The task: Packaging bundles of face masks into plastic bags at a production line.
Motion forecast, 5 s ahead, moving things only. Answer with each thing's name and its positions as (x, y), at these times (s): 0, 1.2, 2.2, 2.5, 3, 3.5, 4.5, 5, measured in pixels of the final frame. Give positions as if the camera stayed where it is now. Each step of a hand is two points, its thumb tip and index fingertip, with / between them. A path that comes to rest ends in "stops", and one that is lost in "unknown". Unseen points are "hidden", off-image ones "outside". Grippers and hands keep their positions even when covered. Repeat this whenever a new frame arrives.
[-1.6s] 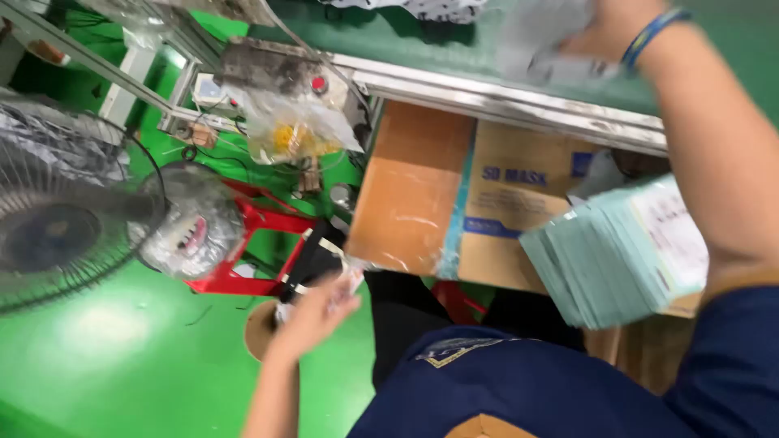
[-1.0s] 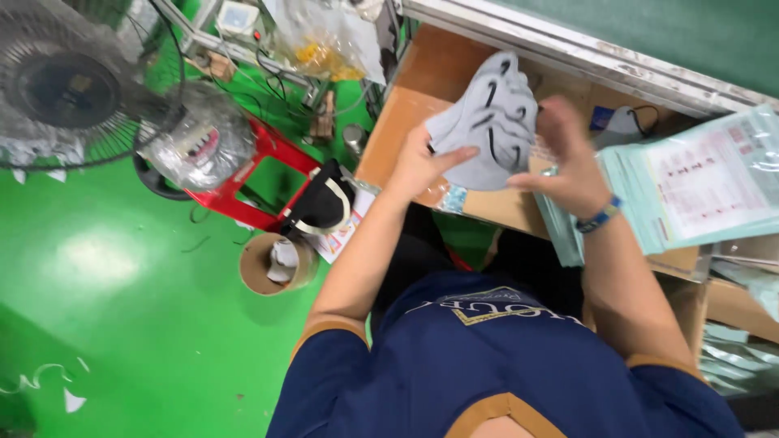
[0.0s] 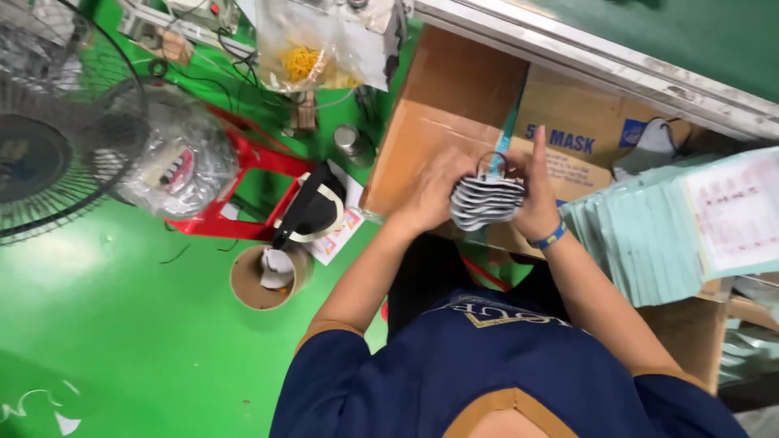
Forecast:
bundle of grey face masks: (487, 198) (486, 209) (459, 200) (633, 189) (607, 209) outside (673, 119) (556, 255)
large stack of teal plastic bags: (682, 225) (682, 225) (682, 225) (682, 225) (673, 228) outside outside outside
left hand: (465, 189)/(472, 155) (477, 219)/(486, 177) (453, 194)/(459, 173) (632, 179)/(649, 150) (598, 207)/(595, 199) outside (661, 125)/(657, 100) (548, 260)/(565, 216)
right hand: (484, 192)/(529, 126) (484, 218)/(493, 178) (599, 267)/(597, 256) (692, 266)/(676, 265) (699, 261)/(686, 248) outside outside (623, 212)/(653, 213)

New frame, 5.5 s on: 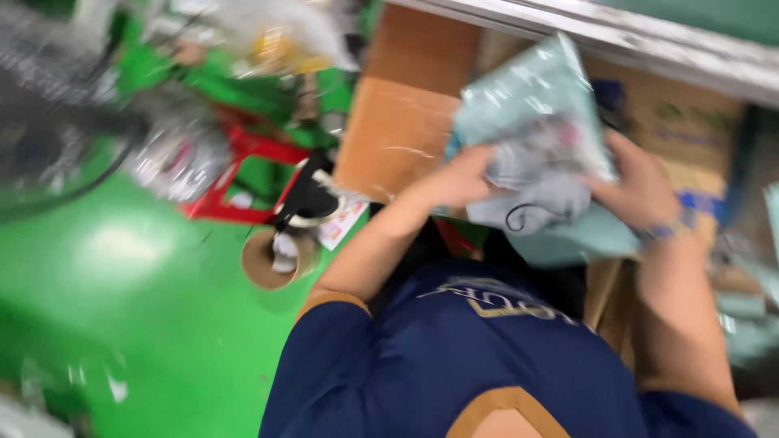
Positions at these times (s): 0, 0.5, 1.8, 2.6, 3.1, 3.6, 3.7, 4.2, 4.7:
bundle of grey face masks: (533, 192) (256, 18) (549, 190) (531, 172) (539, 224) (565, 183) (563, 158) (612, 147) (620, 250)
small stack of teal plastic bags: (542, 146) (631, 220) (619, 129) stops
teal plastic mask bag: hidden hidden hidden (620, 146) (605, 133) (625, 134) (662, 150) (628, 141) (611, 238)
left hand: (511, 193)/(515, 164) outside (512, 198)/(530, 170) (500, 190)/(502, 157) (506, 216)/(517, 197) (526, 186)/(545, 164) (528, 160)/(543, 140) (544, 174)/(555, 161) (578, 211)/(585, 163)
right hand: (569, 186)/(582, 142) (662, 254)/(669, 231) (571, 175)/(548, 148) (523, 211)/(514, 195) (566, 171)/(579, 174) (622, 144)/(601, 135) (625, 155)/(609, 143) (572, 181)/(595, 135) (606, 209)/(607, 196)

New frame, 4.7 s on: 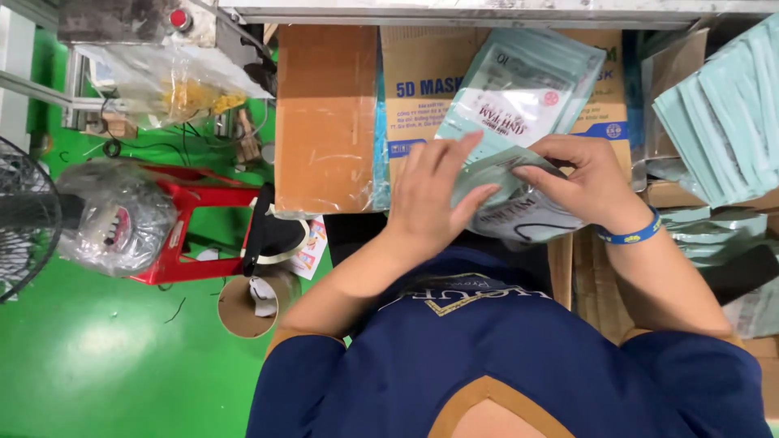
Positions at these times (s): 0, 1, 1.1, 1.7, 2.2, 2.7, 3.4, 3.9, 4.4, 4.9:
bundle of grey face masks: (523, 209) (700, 152) (701, 159) outside stops
bundle of grey face masks: hidden outside outside outside outside (393, 132) (384, 154) (385, 172) (479, 194) (474, 152)
teal plastic mask bag: (517, 201) (711, 142) (715, 148) outside stops
teal plastic mask bag: hidden hidden hidden hidden hidden hidden hidden (495, 97) (511, 84) (513, 96)
left hand: (490, 184)/(481, 139) (604, 160)/(604, 145) (602, 163)/(591, 150) outside (595, 36)/(564, 4) (393, 166)/(378, 107) (393, 172)/(373, 126) (378, 211)/(372, 152) (472, 197)/(473, 171) (445, 153)/(465, 121)
right hand: (521, 177)/(519, 164) (642, 172)/(642, 163) (659, 169)/(657, 154) (701, 151)/(691, 156) (513, 104)/(534, 50) (423, 179)/(407, 115) (407, 167)/(402, 137) (398, 215)/(387, 193) (494, 133)/(505, 125) (524, 116)/(505, 109)

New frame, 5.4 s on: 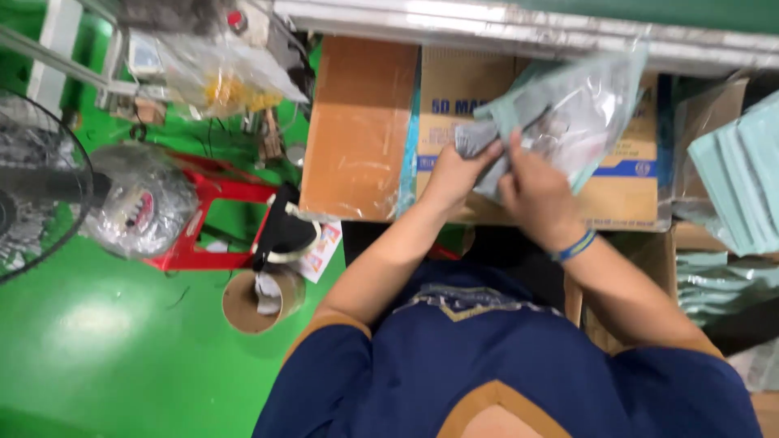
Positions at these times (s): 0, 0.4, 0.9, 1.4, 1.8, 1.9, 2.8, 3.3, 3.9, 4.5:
bundle of grey face masks: (517, 140) (536, 192) (560, 226) (572, 210) outside outside stops
bundle of grey face masks: hidden hidden hidden hidden hidden outside (526, 124) (417, 164) (434, 138) (458, 199)
teal plastic mask bag: (566, 122) (525, 197) (525, 232) (531, 233) (674, 86) outside stops
teal plastic mask bag: hidden hidden hidden hidden hidden hidden hidden hidden (576, 129) (548, 130)
left hand: (500, 147)/(503, 136) (521, 211)/(535, 209) (509, 228)/(505, 189) (519, 226)/(509, 218) (658, 47)/(635, 44) outside (511, 110)/(497, 45) (408, 184)/(401, 130) (420, 168)/(407, 129) (439, 202)/(456, 152)
right hand: (509, 174)/(514, 129) (495, 255)/(484, 227) (537, 214)/(532, 199) (541, 224)/(535, 210) (717, 171)/(703, 160) (688, 188)/(683, 178) (529, 150)/(527, 132) (423, 178)/(410, 134) (436, 167)/(434, 132) (517, 168)/(529, 167)

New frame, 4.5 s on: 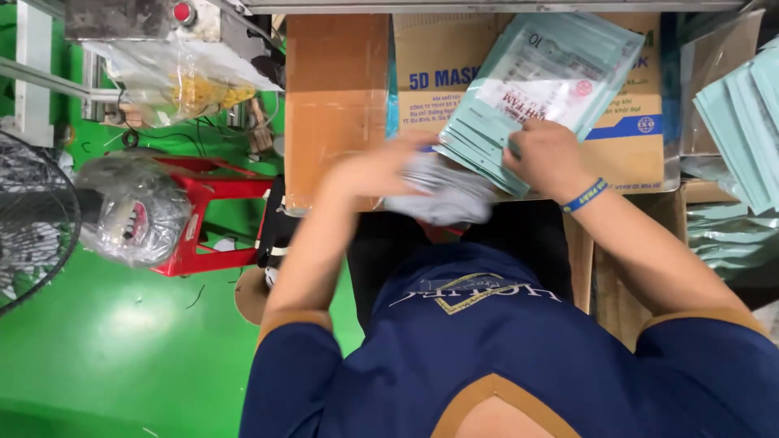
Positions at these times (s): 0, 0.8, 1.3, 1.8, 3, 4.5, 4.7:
bundle of grey face masks: (444, 192) (499, 206) (494, 134) (526, 182) outside stops
bundle of grey face masks: hidden hidden hidden hidden hidden (406, 166) (408, 145)
teal plastic mask bag: (536, 107) (535, 107) (580, 115) (511, 184) outside stops
left hand: (425, 197)/(438, 142) (472, 197)/(481, 185) (461, 142)/(471, 119) (508, 205)/(520, 166) unknown
right hand: (505, 151)/(519, 148) (522, 134)/(530, 113) (537, 117)/(523, 106) (487, 219)/(478, 174) (633, 154)/(626, 149) (414, 160)/(403, 118) (415, 150)/(401, 122)

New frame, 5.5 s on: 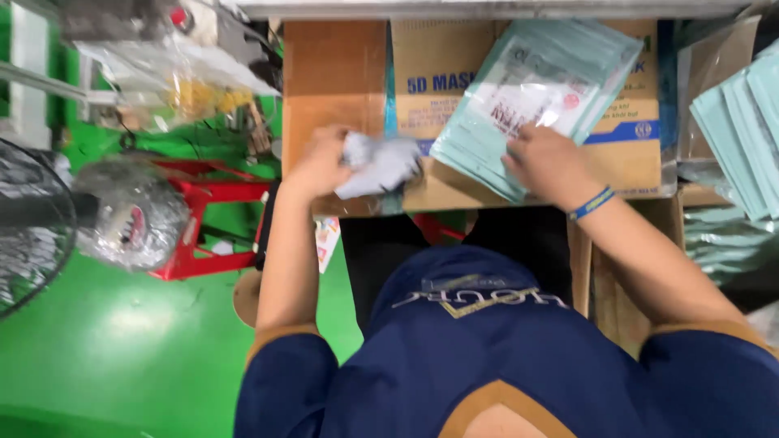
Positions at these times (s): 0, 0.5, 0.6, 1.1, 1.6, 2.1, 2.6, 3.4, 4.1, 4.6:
bundle of grey face masks: (380, 164) (501, 216) (504, 215) (490, 152) (509, 117) (525, 203) (511, 232) outside outside hidden
bundle of grey face masks: hidden hidden hidden hidden hidden hidden hidden outside (437, 108) (396, 160)
teal plastic mask bag: (529, 112) (536, 104) (536, 104) (555, 131) (530, 109) (523, 197) (509, 224) outside outside hidden
left hand: (375, 169)/(366, 143) (473, 205)/(480, 196) (477, 205)/(484, 195) (461, 153)/(476, 133) (480, 143)/(484, 136) (496, 213)/(507, 196) (483, 196)/(477, 185) outside (429, 148)/(402, 64) (398, 179)/(377, 131)
right hand: (505, 160)/(507, 151) (521, 148)/(523, 142) (524, 137)/(526, 124) (539, 128)/(523, 118) (477, 168)/(475, 128) (514, 200)/(505, 181) (538, 188)/(534, 179) (560, 86)/(557, 78) (446, 145)/(444, 120) (407, 161)/(392, 131)

